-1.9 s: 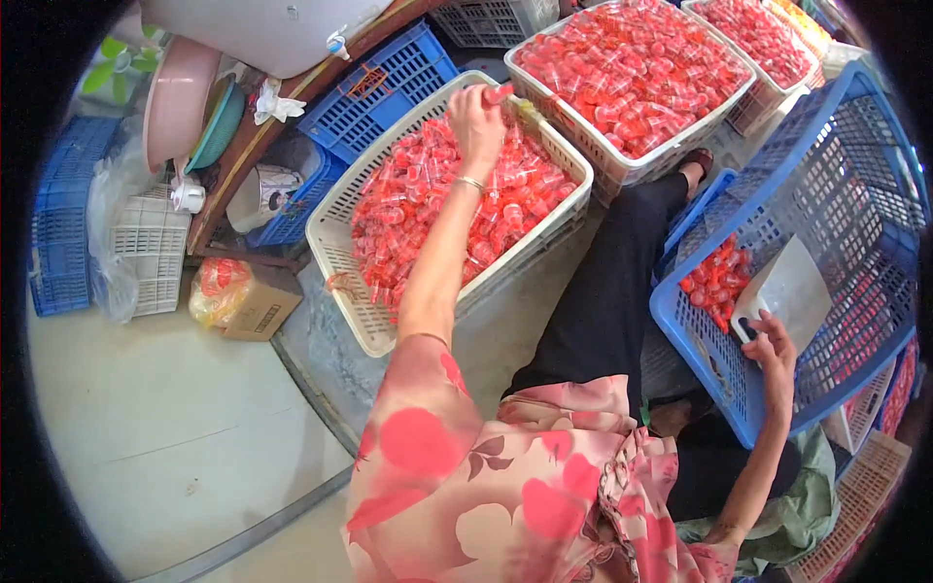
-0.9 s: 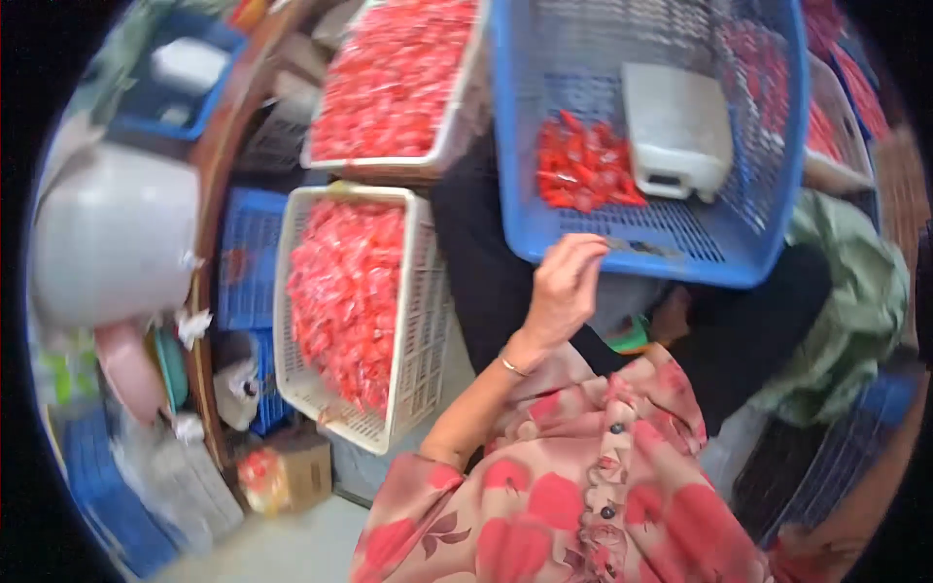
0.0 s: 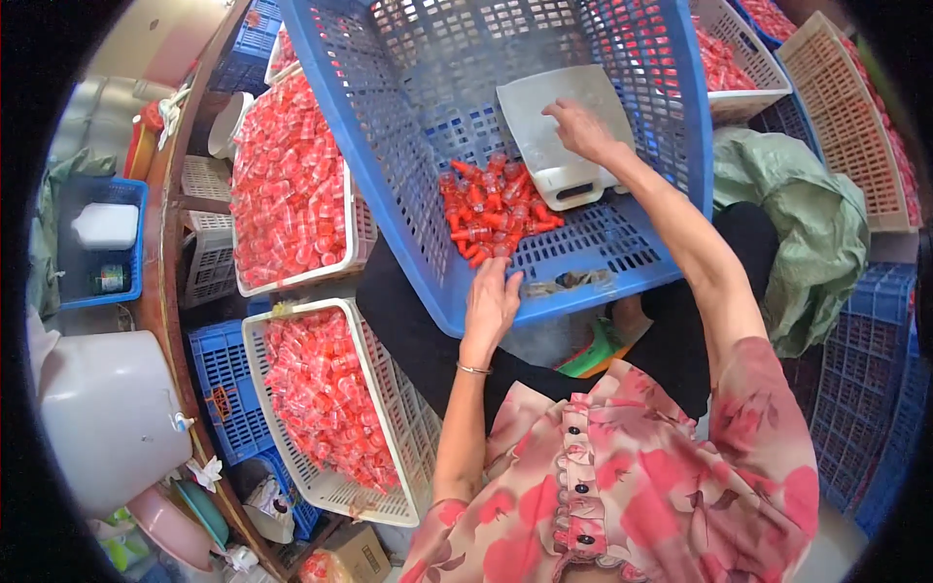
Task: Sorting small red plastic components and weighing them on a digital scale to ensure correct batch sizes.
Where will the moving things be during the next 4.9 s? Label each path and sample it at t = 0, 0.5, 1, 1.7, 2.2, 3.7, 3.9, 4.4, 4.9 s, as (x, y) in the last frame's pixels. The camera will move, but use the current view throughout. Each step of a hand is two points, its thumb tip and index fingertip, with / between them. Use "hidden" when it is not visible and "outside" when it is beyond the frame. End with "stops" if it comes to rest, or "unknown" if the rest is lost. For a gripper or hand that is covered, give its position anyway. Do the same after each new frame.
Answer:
red plastic nozzle piece: hidden hidden (523, 192) (552, 239) (555, 273) hidden hidden hidden hidden
clear plastic cap: hidden hidden (570, 153) (571, 226) (570, 265) hidden hidden hidden hidden
left hand: (516, 271)/(508, 261) (505, 167)/(498, 154) (499, 186)/(528, 190) (528, 236)/(559, 237) (558, 281)/(543, 259) (487, 209)/(473, 203) (496, 208)/(480, 204) (501, 220)/(491, 205) (490, 190)/(496, 187)
right hand: (562, 123)/(551, 115) (567, 124)/(554, 116) (572, 166)/(561, 145) (588, 236)/(563, 215) (566, 255)/(568, 271) (568, 109)/(580, 97) (567, 105)/(572, 93) (530, 116)/(528, 112) (521, 122)/(520, 100)

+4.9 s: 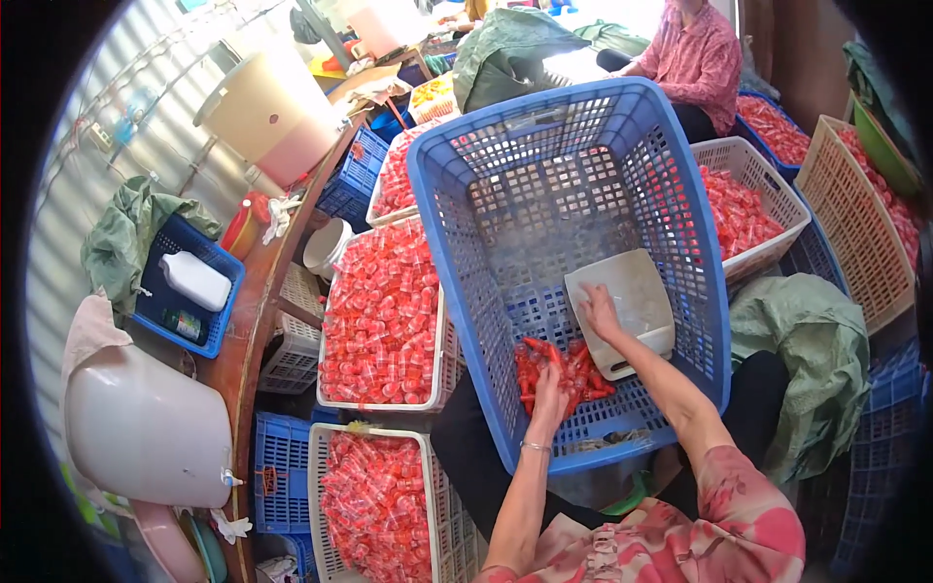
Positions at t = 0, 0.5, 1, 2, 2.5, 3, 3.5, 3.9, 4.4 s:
red plastic nozzle piece: (553, 364) (589, 391) (602, 408) hidden hidden hidden hidden hidden hidden
clear plastic cap: hidden (623, 363) (612, 404) hidden hidden hidden hidden hidden hidden
red plastic nozzle piece: hidden hidden hidden hidden (571, 351) (590, 385) (579, 412) (493, 451) hidden
clear plastic cap: hidden hidden hidden hidden (623, 325) (599, 371) (587, 407) (498, 445) hidden
left hand: (556, 364)/(561, 361) (579, 401)/(589, 399) (611, 420)/(610, 416) (567, 383)/(560, 372) (575, 364)/(566, 356) (579, 385)/(593, 388) (594, 418)/(590, 408) (492, 456)/(480, 448) (391, 484)/(379, 476)
right hand: (585, 303)/(585, 284) (634, 374)/(625, 355) (621, 408)/(608, 396) (616, 292)/(611, 279) (627, 320)/(619, 309) (606, 376)/(590, 360) (594, 405)/(603, 406) (581, 408)/(574, 408) (591, 425)/(584, 415)

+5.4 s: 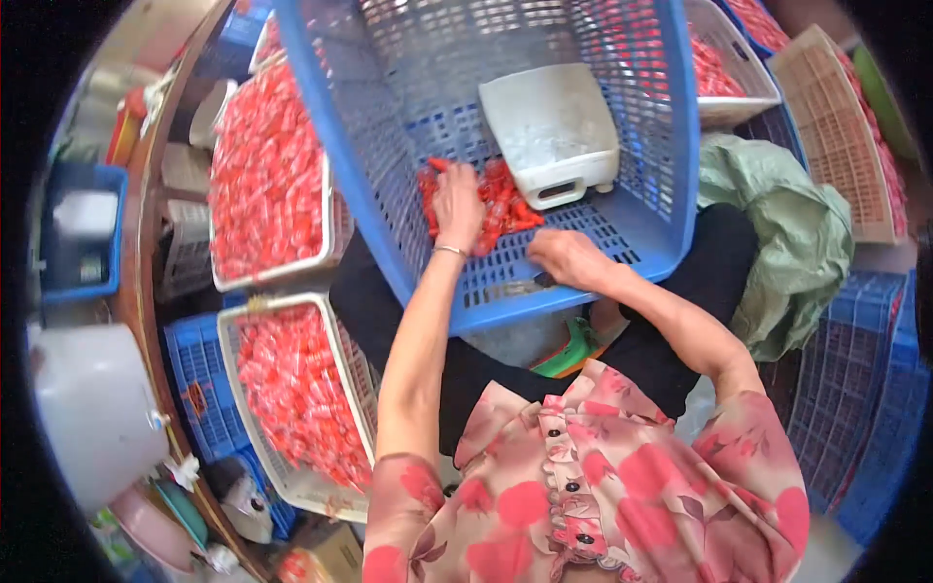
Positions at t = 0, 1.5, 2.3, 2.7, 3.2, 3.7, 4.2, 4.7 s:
red plastic nozzle piece: hidden (530, 225) (535, 245) (543, 254) (544, 246) (532, 277) (240, 344) hidden
clear plastic cap: hidden (558, 211) (547, 234) (554, 238) (554, 238) (537, 262) (245, 336) hidden
left hand: (477, 195)/(475, 176) (519, 228)/(527, 229) (521, 238)/(542, 242) (528, 254)/(549, 254) (543, 249)/(538, 233) (532, 285)/(549, 274) (251, 340)/(238, 335) (409, 276)/(409, 259)
right hand: (541, 252)/(540, 247) (560, 230)/(558, 209) (561, 242)/(548, 222) (558, 255)/(547, 236) (552, 241)/(551, 228) (554, 275)/(530, 254) (523, 271)/(488, 242) (574, 230)/(568, 217)

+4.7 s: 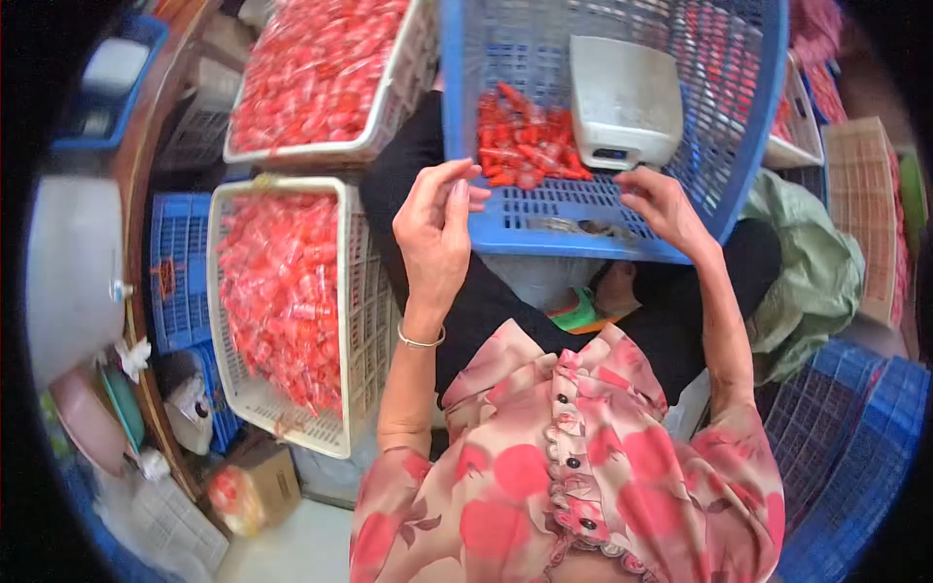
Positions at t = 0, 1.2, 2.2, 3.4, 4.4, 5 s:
red plastic nozzle piece: hidden (532, 154) (595, 172) hidden hidden hidden
clear plastic cap: hidden hidden hidden hidden (627, 161) (618, 183)
left hand: (475, 179)/(480, 162) (531, 164)/(526, 151) (588, 161)/(599, 175) (548, 115)/(535, 104) (574, 149)/(602, 175) (602, 203)/(603, 185)
right hand: (630, 198)/(627, 185) (633, 98)/(633, 90) (634, 168)/(609, 145) (645, 88)/(638, 79) (631, 173)/(611, 142) (617, 198)/(606, 177)

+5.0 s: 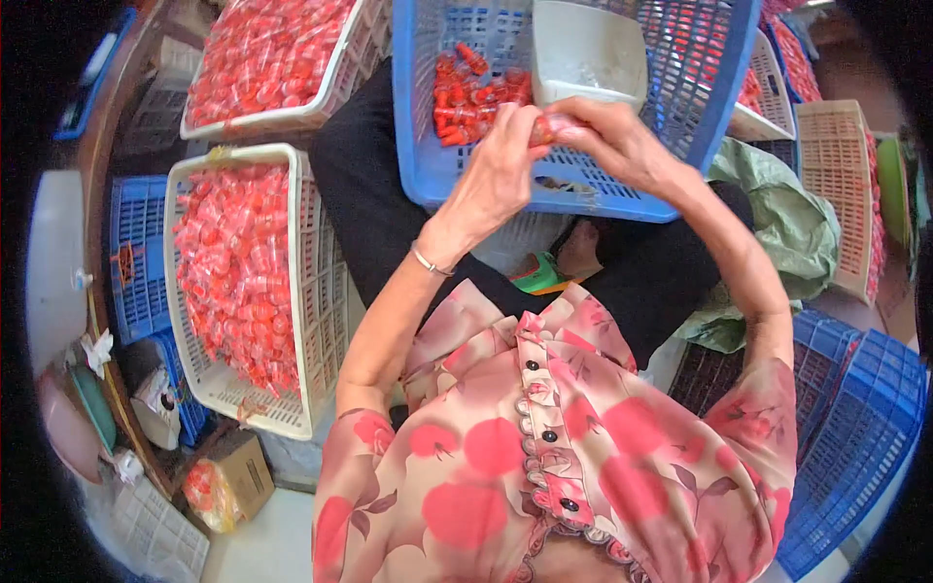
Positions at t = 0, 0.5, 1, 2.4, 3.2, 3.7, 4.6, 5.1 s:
red plastic nozzle piece: (542, 130) (263, 255) hidden hidden hidden hidden hidden hidden
clear plastic cap: (560, 125) (270, 233) hidden hidden hidden hidden hidden hidden
red plastic nozzle piece: hidden hidden (452, 120) (497, 151) hidden hidden hidden hidden
red plastic nozzle piece: hidden hidden hidden hidden hidden (532, 64) (477, 168) hidden
clear plastic cap: hidden hidden hidden hidden hidden (557, 38) (497, 163) hidden
left hand: (543, 148)/(544, 129) (290, 252)/(271, 237) (498, 136)/(489, 127) (493, 166)/(493, 133) (516, 108)/(503, 97) (524, 75)/(531, 82) (451, 183)/(453, 144) (475, 148)/(465, 126)
right hand: (559, 141)/(547, 122) (576, 72)/(586, 62) (586, 68)/(590, 57) (525, 152)/(514, 139) (566, 78)/(564, 65) (570, 33)/(556, 22) (508, 130)/(512, 150) (597, 76)/(587, 63)

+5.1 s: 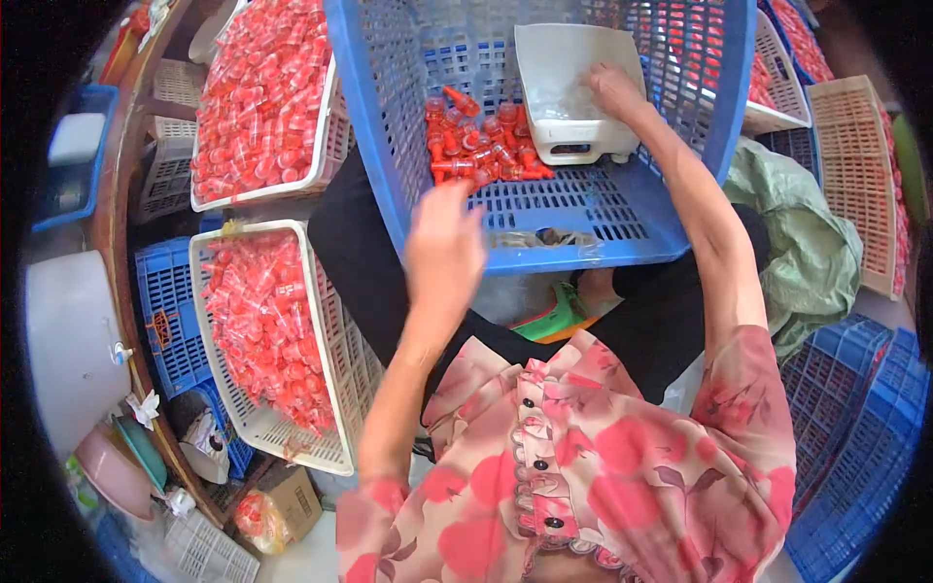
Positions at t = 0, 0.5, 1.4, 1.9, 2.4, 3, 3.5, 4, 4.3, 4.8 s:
red plastic nozzle piece: hidden hidden (502, 195) (535, 198) (531, 224) (289, 328) hidden hidden hidden hidden
clear plastic cap: hidden (583, 84) (555, 188) (574, 179) (557, 213) (291, 309) hidden hidden hidden hidden
red plastic nozzle piece: hidden hidden hidden hidden hidden hidden hidden (498, 160) (508, 185) (490, 219)
clear plastic cap: hidden hidden hidden hidden hidden hidden hidden (545, 117) (524, 166) (503, 213)
left hand: (470, 214)/(456, 194) (529, 158)/(513, 137) (496, 154)/(498, 147) (513, 182)/(543, 192) (539, 234)/(544, 219) (304, 323)/(281, 313) (525, 172)/(523, 164) (502, 168)/(508, 173) (497, 189)/(516, 201) (484, 232)/(486, 206)
right hand: (597, 94)/(585, 81) (586, 80)/(580, 72) (573, 199)/(564, 173) (595, 186)/(578, 160) (560, 223)/(548, 204) (591, 93)/(594, 78) (591, 86)/(583, 79) (554, 119)/(536, 106) (537, 170)/(512, 157) (500, 197)/(504, 217)

